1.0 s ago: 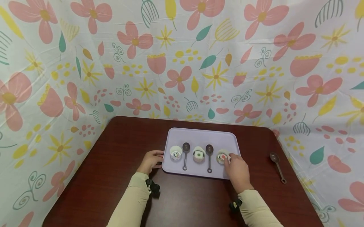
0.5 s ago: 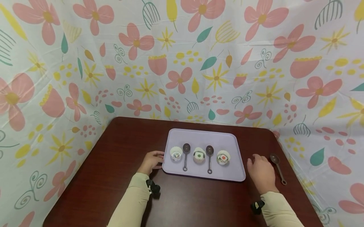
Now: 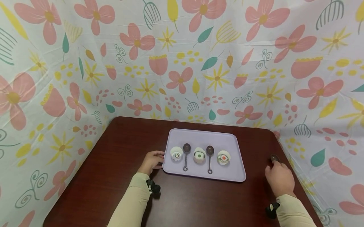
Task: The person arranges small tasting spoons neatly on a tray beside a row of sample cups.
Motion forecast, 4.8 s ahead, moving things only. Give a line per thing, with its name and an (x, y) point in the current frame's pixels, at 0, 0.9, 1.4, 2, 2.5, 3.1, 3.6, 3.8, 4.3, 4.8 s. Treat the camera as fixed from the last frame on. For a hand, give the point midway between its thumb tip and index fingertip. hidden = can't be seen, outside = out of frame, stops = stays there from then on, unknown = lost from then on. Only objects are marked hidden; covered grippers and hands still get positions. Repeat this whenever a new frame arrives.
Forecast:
dark brown plastic spoon: (275, 161) (278, 165) (278, 164) (275, 160) (269, 155) (261, 152) (255, 152) (253, 152) (247, 152) (241, 152)
right hand: (277, 166) (287, 175) (288, 175) (284, 170) (277, 165) (269, 163) (263, 162) (261, 162) (255, 161) (249, 162)

